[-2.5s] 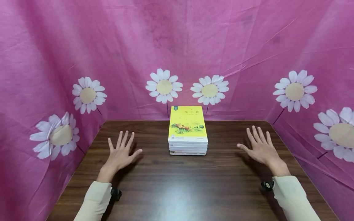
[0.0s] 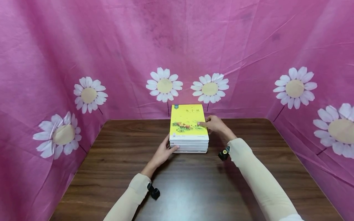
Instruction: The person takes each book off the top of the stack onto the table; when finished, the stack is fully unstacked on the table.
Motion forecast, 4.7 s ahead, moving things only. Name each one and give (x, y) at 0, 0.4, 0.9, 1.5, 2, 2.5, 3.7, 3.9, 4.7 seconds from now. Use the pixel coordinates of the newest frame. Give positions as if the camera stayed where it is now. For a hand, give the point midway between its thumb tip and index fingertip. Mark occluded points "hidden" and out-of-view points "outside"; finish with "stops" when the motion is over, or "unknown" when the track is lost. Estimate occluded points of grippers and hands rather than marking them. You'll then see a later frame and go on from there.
yellow book: (189, 122) (190, 121) (195, 122) (202, 120) (210, 120) (223, 120) (232, 131) (231, 133) (229, 136)
right hand: (206, 126) (206, 124) (210, 124) (218, 118) (227, 117) (242, 116) (252, 127) (250, 130) (248, 137)

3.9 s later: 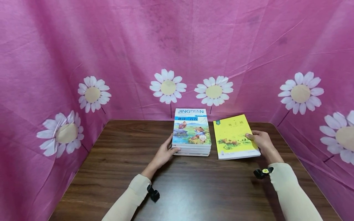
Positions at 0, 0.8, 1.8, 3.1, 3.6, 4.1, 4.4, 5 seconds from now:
yellow book: (236, 136) (234, 140) (234, 139) (235, 147) stops
blue and white JINGDIAN book: (191, 126) (191, 126) (191, 126) (191, 126) (191, 126) (193, 129) (195, 128) (200, 126)
right hand: (254, 134) (252, 141) (251, 141) (218, 121) (210, 126) (207, 129) (210, 129) (213, 125)

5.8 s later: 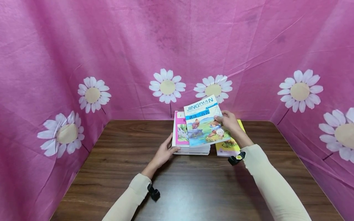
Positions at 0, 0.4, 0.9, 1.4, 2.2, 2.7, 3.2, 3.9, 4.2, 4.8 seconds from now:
blue and white JINGDIAN book: (205, 122) (215, 119) (231, 119) (247, 120) (273, 122) (278, 128) (275, 132) (271, 136) (268, 137) (263, 138)
right hand: (221, 115) (231, 113) (247, 114) (264, 115) (294, 115) (299, 119) unknown

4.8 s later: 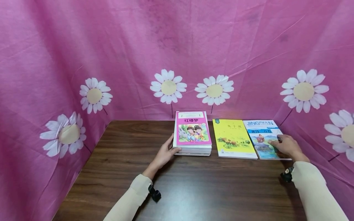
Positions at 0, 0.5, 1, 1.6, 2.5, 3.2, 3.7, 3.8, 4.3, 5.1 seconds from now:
pink book: (192, 128) (192, 128) (192, 128) (192, 128) (192, 128) (192, 128) (192, 128) (192, 128) (189, 127) (183, 125)
left hand: (181, 140) (181, 141) (181, 140) (179, 140) (176, 126) (184, 129) (184, 131) (184, 130) (183, 129) (178, 120)
right hand: (282, 139) (277, 138) (279, 138) (278, 139) (216, 142) (209, 144) stops

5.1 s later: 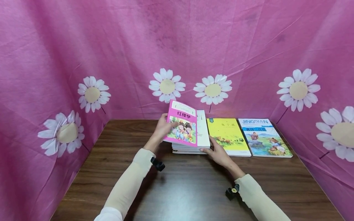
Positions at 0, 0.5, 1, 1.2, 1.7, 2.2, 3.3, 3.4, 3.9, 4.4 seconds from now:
pink book: (182, 123) (175, 120) (161, 117) (157, 119) (152, 125) (154, 133) (156, 133) (157, 133) (157, 133) (154, 134)
left hand: (178, 119) (169, 115) (155, 115) (151, 115) (146, 122) (149, 131) (163, 137) (163, 137) (162, 136) (166, 127)

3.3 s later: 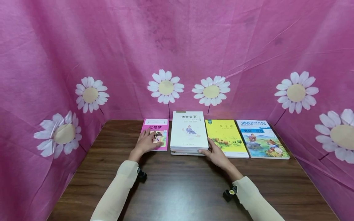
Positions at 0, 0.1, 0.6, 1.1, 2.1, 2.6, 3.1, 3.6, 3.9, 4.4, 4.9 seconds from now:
white book with a seated figure: (189, 128) (189, 128) (189, 128) (189, 128) (189, 129) (188, 129) (186, 129) (187, 126) (188, 124) (182, 120) (171, 117)
left hand: (161, 138) (161, 138) (160, 137) (165, 128) (178, 129) (180, 132) (178, 135) (177, 127) (180, 126) (173, 120) (159, 117)

